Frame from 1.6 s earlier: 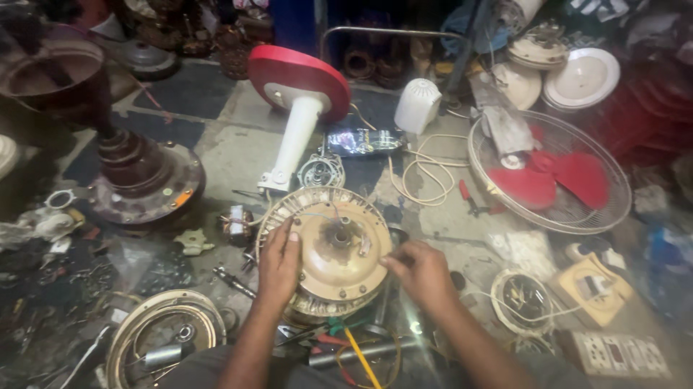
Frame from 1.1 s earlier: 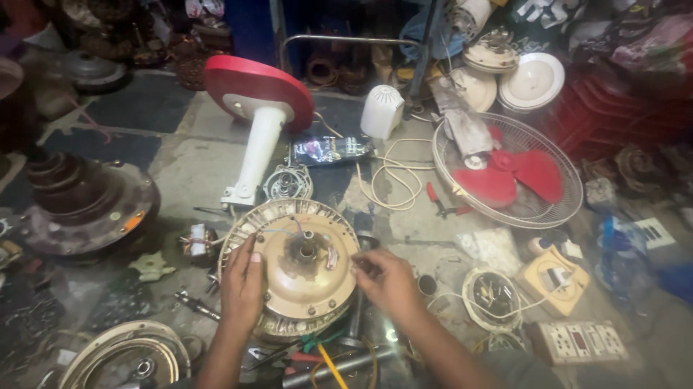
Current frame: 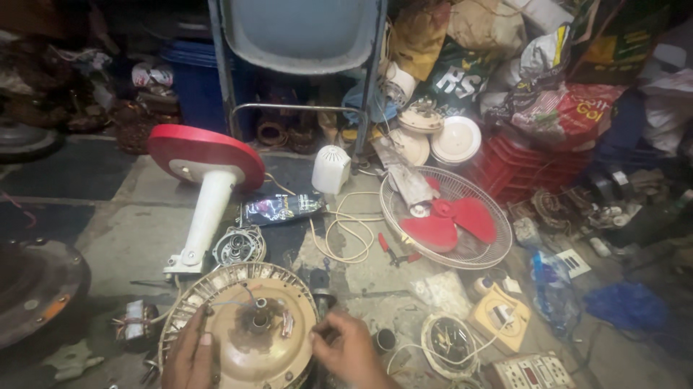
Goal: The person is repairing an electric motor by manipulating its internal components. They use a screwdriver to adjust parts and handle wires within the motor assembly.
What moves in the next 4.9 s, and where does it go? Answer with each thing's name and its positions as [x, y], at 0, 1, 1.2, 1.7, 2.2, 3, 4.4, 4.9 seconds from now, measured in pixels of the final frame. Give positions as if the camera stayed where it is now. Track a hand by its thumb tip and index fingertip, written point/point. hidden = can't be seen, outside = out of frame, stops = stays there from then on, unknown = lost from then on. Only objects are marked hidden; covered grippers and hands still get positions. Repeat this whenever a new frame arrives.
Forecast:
beige ceiling fan motor: [245, 333] [246, 337] [246, 339] [245, 341] [235, 352] [223, 356] [239, 340] [239, 340]
left hand: [205, 336]/[200, 307] [206, 339]/[198, 309] [206, 338]/[197, 308] [207, 340]/[198, 313] [205, 343]/[194, 318] [204, 347]/[190, 319] outside outside
right hand: [311, 338]/[318, 335] [309, 335]/[314, 326] [310, 338]/[313, 331] [313, 338]/[317, 332] [279, 327]/[297, 307] [256, 326]/[257, 310] [382, 372]/[386, 358] [388, 385]/[390, 374]

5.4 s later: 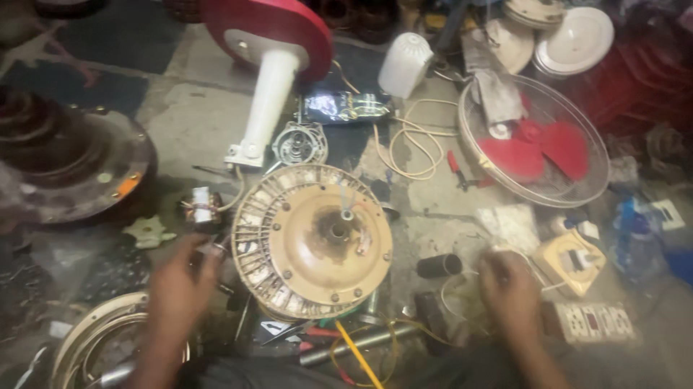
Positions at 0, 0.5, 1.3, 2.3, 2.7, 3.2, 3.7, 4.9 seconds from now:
left hand: [218, 258]/[204, 242] [277, 241]/[264, 224] [275, 225]/[278, 202] [273, 219]/[274, 200] stops
right hand: [482, 266]/[484, 258] [447, 224]/[444, 204] [408, 209]/[403, 204] [384, 225]/[383, 215] [387, 228]/[381, 217] [390, 229]/[383, 215] [388, 230]/[390, 219] [388, 227]/[391, 224]

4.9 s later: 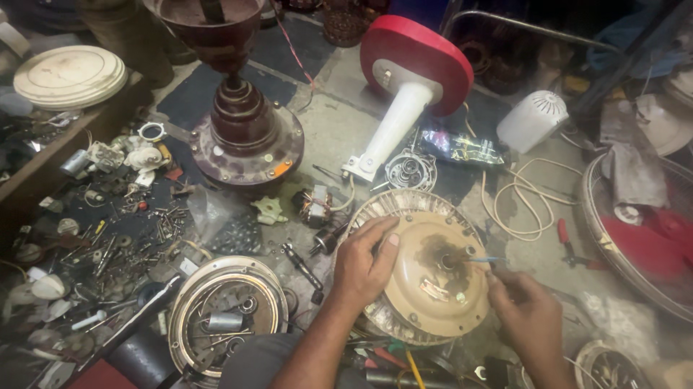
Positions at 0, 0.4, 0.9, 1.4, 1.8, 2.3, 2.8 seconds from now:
left hand: [393, 237]/[394, 220] [393, 237]/[394, 220] [392, 237]/[394, 219] [391, 237]/[394, 220] [390, 236]/[394, 218] [396, 244]/[400, 221] [461, 263]/[468, 245]

